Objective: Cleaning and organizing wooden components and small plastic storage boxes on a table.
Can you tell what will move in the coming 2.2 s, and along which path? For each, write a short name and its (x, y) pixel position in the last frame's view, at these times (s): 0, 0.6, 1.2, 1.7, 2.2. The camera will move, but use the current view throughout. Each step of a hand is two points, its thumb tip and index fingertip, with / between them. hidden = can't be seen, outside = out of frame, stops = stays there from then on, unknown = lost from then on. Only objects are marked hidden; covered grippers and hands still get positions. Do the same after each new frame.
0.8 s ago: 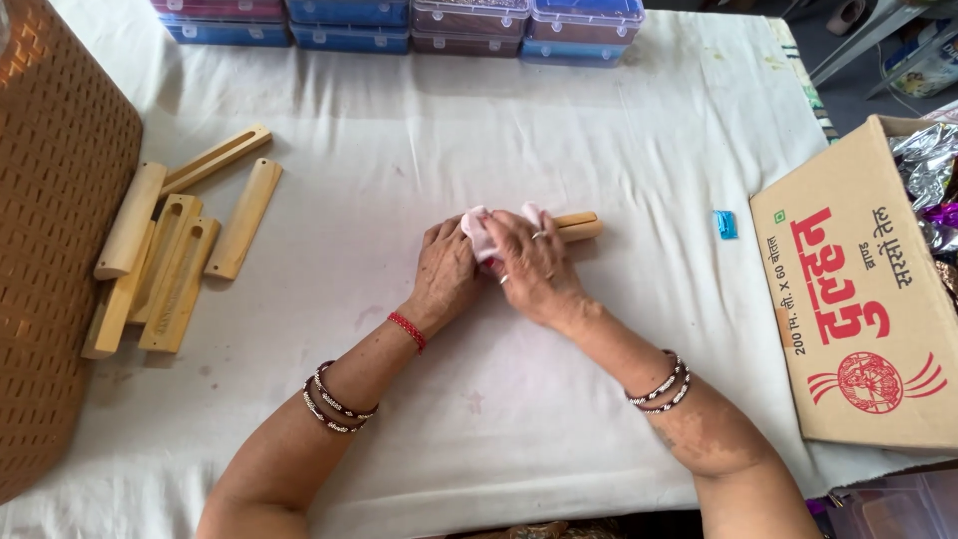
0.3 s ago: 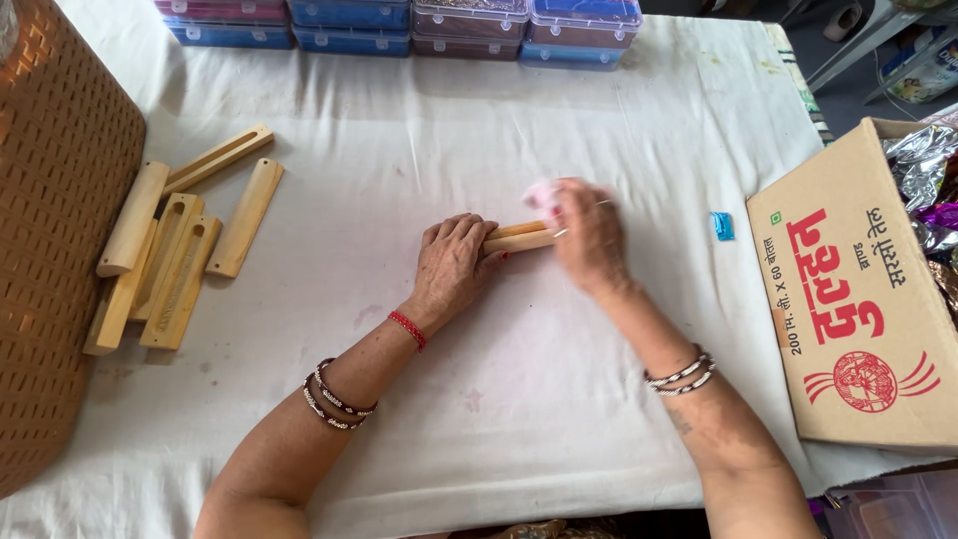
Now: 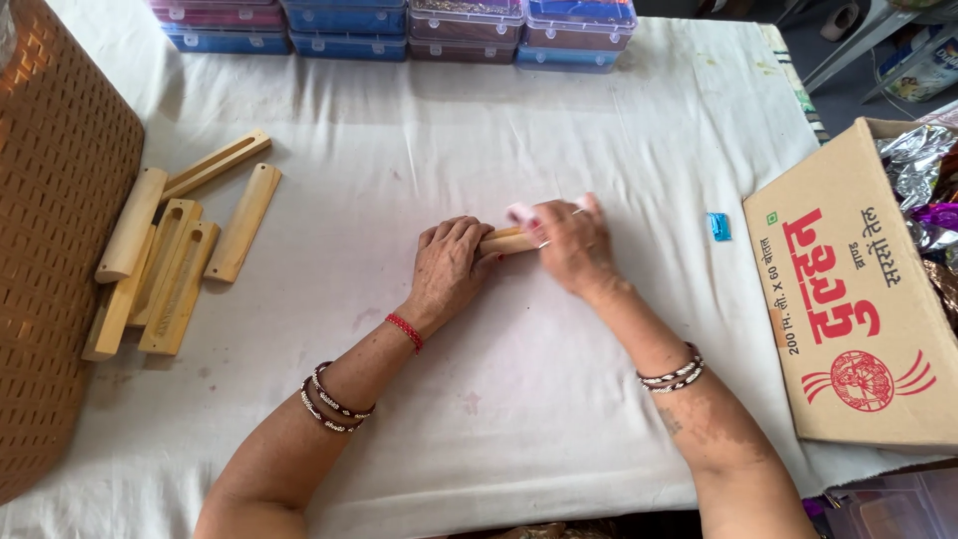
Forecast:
pale pink cloth: (548, 216) (624, 203) stops
slotted wooden holder: (512, 240) (510, 234) (569, 191) (506, 230) (505, 233)
left hand: (498, 258)/(489, 229) (492, 253)/(490, 218) (482, 240)/(468, 190) (478, 247)/(474, 209) (484, 252)/(476, 218)
right hand: (537, 223)/(535, 210) (528, 249)/(517, 212) (554, 209)/(572, 178) (533, 245)/(521, 209) (531, 243)/(524, 209)

